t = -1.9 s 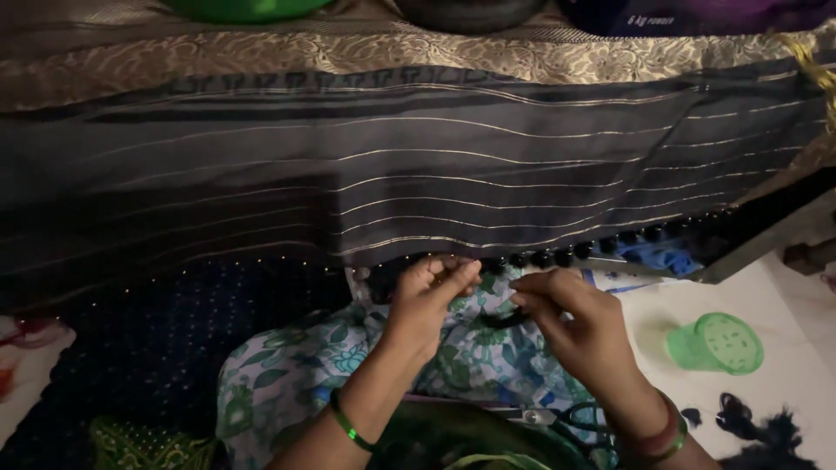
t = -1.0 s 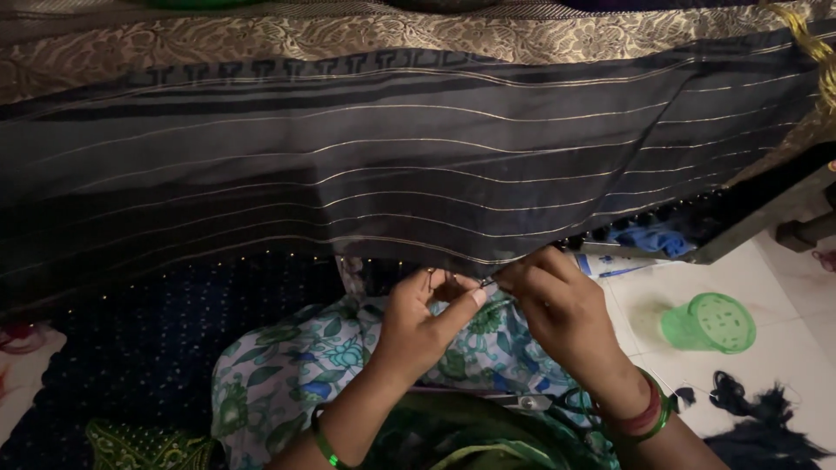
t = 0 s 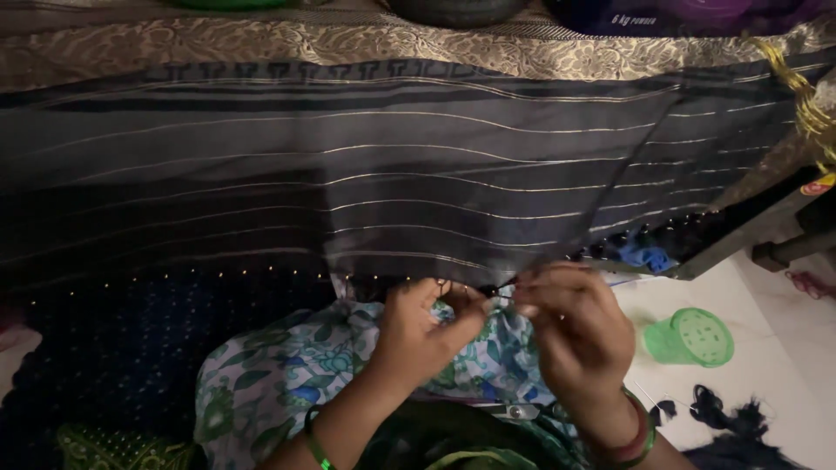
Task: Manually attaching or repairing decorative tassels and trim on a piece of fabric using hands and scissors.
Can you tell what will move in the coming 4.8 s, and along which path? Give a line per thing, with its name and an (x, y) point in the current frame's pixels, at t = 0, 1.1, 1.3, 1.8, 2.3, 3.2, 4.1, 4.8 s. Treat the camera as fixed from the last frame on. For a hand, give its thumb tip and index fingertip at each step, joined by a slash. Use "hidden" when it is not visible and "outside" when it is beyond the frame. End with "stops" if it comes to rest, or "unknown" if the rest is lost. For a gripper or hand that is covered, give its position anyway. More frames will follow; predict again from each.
black thread tassel bundle: (448, 295) (455, 293) (455, 292) (456, 294) (457, 295) (457, 296) (479, 314) (473, 318)
thin metal crochet hook: (504, 286) (498, 299) (498, 299) (500, 298) (501, 298) hidden (528, 271) (622, 204)
left hand: (485, 309)/(480, 303) (486, 310)/(481, 302) (488, 309)/(483, 302) (489, 313)/(486, 297) (491, 313)/(488, 306) (487, 315)/(486, 307) (497, 279)/(511, 293) (487, 280)/(498, 300)
right hand: (527, 301)/(525, 293) (513, 314)/(504, 302) (518, 313)/(508, 298) (525, 309)/(508, 291) (528, 309)/(509, 292) (513, 308)/(511, 289) (542, 290)/(546, 287) (652, 197)/(671, 199)

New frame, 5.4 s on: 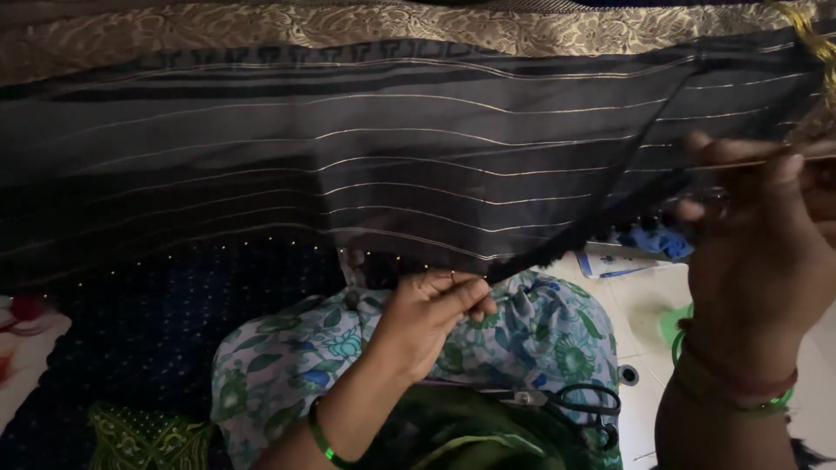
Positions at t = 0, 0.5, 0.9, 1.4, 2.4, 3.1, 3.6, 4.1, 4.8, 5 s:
black thread tassel bundle: (588, 228) (491, 327) (482, 290) (487, 306) (493, 316) (507, 299) (473, 304) (483, 296) (451, 279) (456, 271)
pink plastic comb: (473, 385) (473, 385) (473, 385) (473, 385) (473, 385) (473, 385) (473, 385) (473, 385) (386, 363) (419, 372)
black saree with gold stripes: (425, 159) (427, 154) (427, 154) (420, 152) (434, 163) (415, 163) (404, 152) (411, 141) (407, 137) (418, 133)
thin metal crochet hook: (751, 162) (510, 388) hidden hidden hidden hidden hidden hidden hidden hidden
left hand: (476, 286)/(491, 289) (481, 284)/(486, 276) (475, 298)/(486, 290) (487, 263)/(503, 275) (490, 286)/(500, 280) (477, 290)/(476, 284) (464, 284)/(483, 290) (472, 259)/(474, 265) (466, 239)/(480, 251) (469, 241)/(479, 252)
right hand: (790, 161)/(759, 154) (538, 385)/(524, 394) (505, 270)/(492, 269) (498, 295)/(475, 311) (490, 338)/(483, 365) (542, 310)/(537, 335) (506, 320)/(501, 322) (492, 272)/(477, 286) (423, 378)/(411, 361) (431, 387)/(426, 371)

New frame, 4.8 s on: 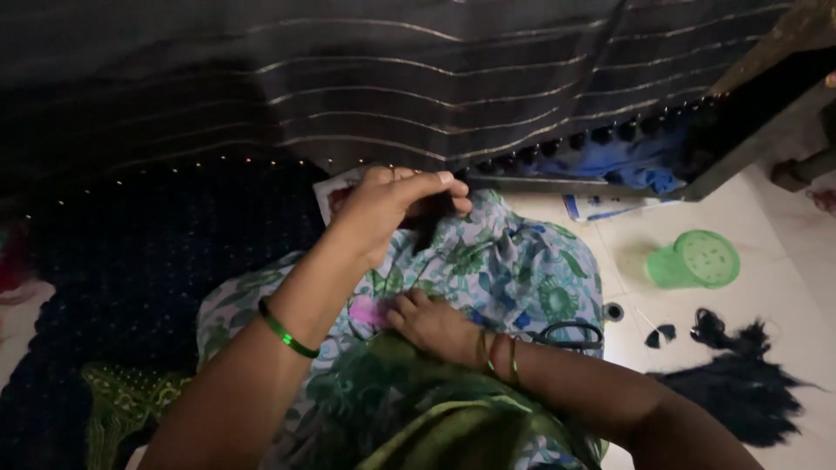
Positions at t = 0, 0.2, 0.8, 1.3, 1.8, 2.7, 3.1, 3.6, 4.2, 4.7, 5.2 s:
black thread tassel bundle: (428, 219) (434, 211) (446, 234) (457, 218) (433, 254) (452, 230) (448, 268) (464, 218) (475, 245) (460, 232) (470, 252)
pink plastic comb: (370, 313) (403, 317) (547, 202) (556, 227) (539, 203) (444, 333) (449, 318) stops
black saree with gold stripes: (379, 68) (391, 64) (406, 63) (407, 60) (410, 71) (394, 83) (410, 101) (403, 93) (404, 106) (405, 97) (407, 99)
left hand: (443, 176)/(459, 191) (446, 179)/(457, 192) (456, 190)/(466, 198) (460, 193)/(461, 203) (459, 192)/(467, 202) (454, 214)/(466, 219) (460, 249)/(456, 247) (461, 221)/(472, 223) (476, 224)/(487, 221) (467, 213)/(473, 208) (474, 214)/(479, 211)
right hand: (409, 330)/(396, 313) (415, 335)/(409, 319) (524, 222)/(486, 195) (527, 247)/(504, 242) (521, 216)/(505, 199) (458, 337)/(450, 305) (473, 212)/(463, 223) (471, 223)/(492, 196) (480, 231)/(458, 229) outside outside

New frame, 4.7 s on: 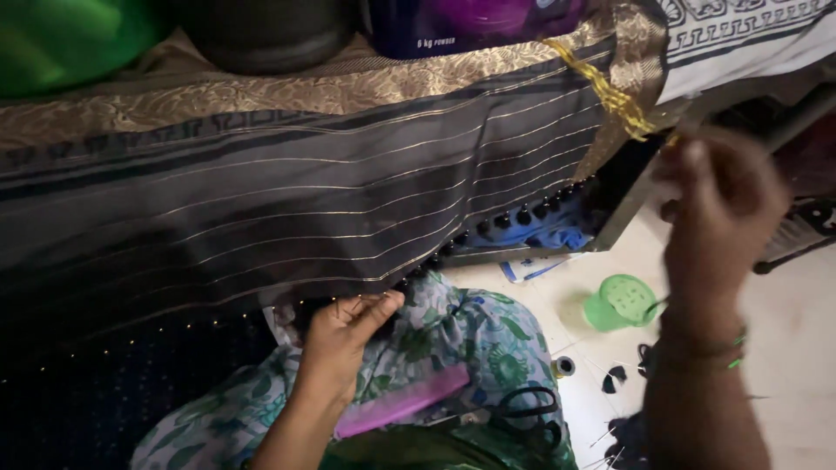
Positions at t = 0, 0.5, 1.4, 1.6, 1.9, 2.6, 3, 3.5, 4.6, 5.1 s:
black thread tassel bundle: (388, 322) (400, 340) (409, 323) (397, 325) (392, 327) (383, 320) (391, 320) (391, 306) (370, 329) (343, 317)
black saree with gold stripes: (313, 211) (316, 212) (313, 212) (310, 212) (310, 204) (314, 199) (312, 198) (307, 203) (302, 195) (302, 211)
single gold thread strand: hidden (621, 95) (460, 250) (447, 259) (425, 318) (370, 307) (393, 335) (371, 298) (376, 299) (340, 310)
left hand: (391, 304)/(396, 297) (397, 303)/(403, 299) (399, 305)/(413, 301) (402, 299)/(414, 296) (374, 291)/(392, 294) (382, 306)/(395, 298) (387, 294)/(400, 297) (376, 316)/(381, 309) (361, 314)/(368, 298) (340, 321)/(337, 318)
right hand: (688, 145)/(681, 140) (621, 88)/(618, 89) (431, 358)/(426, 352) (429, 353)/(421, 343) (526, 390)/(515, 379) (384, 361)/(355, 325) (396, 370)/(397, 328) (379, 291)/(363, 285) (389, 307)/(384, 294) (346, 302)/(336, 298)

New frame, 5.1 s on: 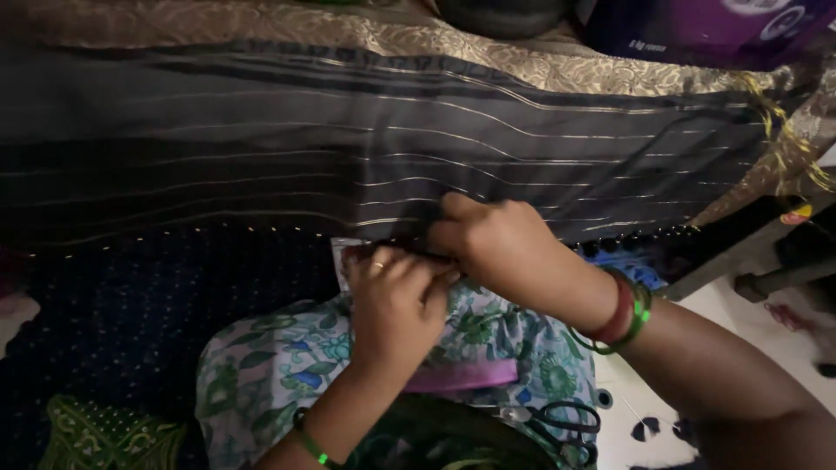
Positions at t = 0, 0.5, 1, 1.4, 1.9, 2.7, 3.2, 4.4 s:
black thread tassel bundle: (453, 272) (469, 274) (469, 274) (468, 275) (465, 279) (457, 297) (458, 274) hidden
black saree with gold stripes: (444, 159) (436, 152) (441, 156) (427, 160) (438, 158) (429, 157) (427, 160) (435, 161)
single gold thread strand: (451, 265) (474, 271) (472, 271) (470, 271) stops
left hand: (449, 275)/(447, 271) (455, 280)/(461, 270) (450, 274)/(452, 264) (465, 281)/(462, 267) (461, 266)/(462, 269) (453, 253)/(463, 262) (454, 262)/(448, 259) (467, 276)/(460, 279)
right hand: (456, 259)/(450, 253) (501, 283)/(497, 270) (462, 256)/(457, 248) (485, 269)/(478, 266) (478, 268)/(478, 267) (481, 272)/(479, 261) (472, 270)/(473, 264) (476, 291)/(472, 269)

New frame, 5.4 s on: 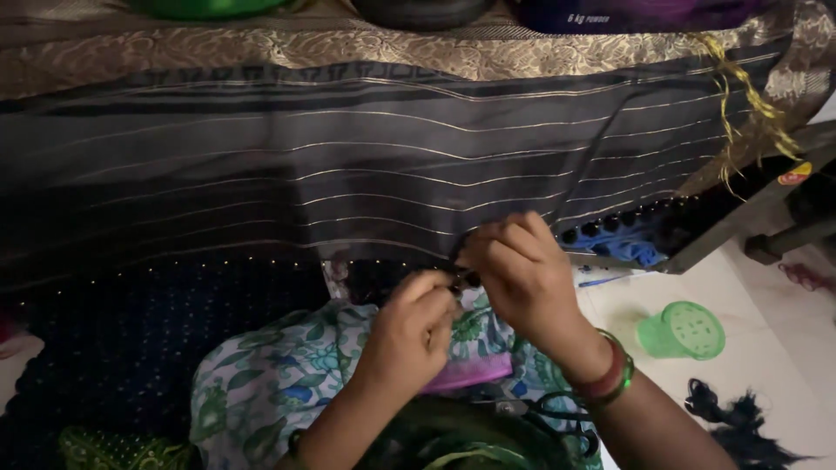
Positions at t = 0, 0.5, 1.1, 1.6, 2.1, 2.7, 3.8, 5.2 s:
black thread tassel bundle: (460, 282) (462, 300) (453, 295) (449, 299) (444, 304) (462, 327) (459, 258) (459, 282)
single gold thread strand: (457, 281) (461, 281) (455, 278) (465, 279) (442, 276) (463, 291) (439, 269) (460, 287)
left hand: (448, 317)/(451, 308) (435, 289)/(452, 258) (444, 273)/(437, 277) (465, 290)/(460, 282) (444, 284)/(433, 279) (455, 299)/(453, 293) (424, 281)/(420, 287) (435, 296)/(428, 299)
right hand: (477, 257)/(468, 253) (475, 292)/(473, 298) (497, 290)/(469, 282) (481, 281)/(477, 274) (466, 297)/(446, 272) (477, 315)/(472, 287) (500, 281)/(497, 255) (473, 298)/(478, 265)

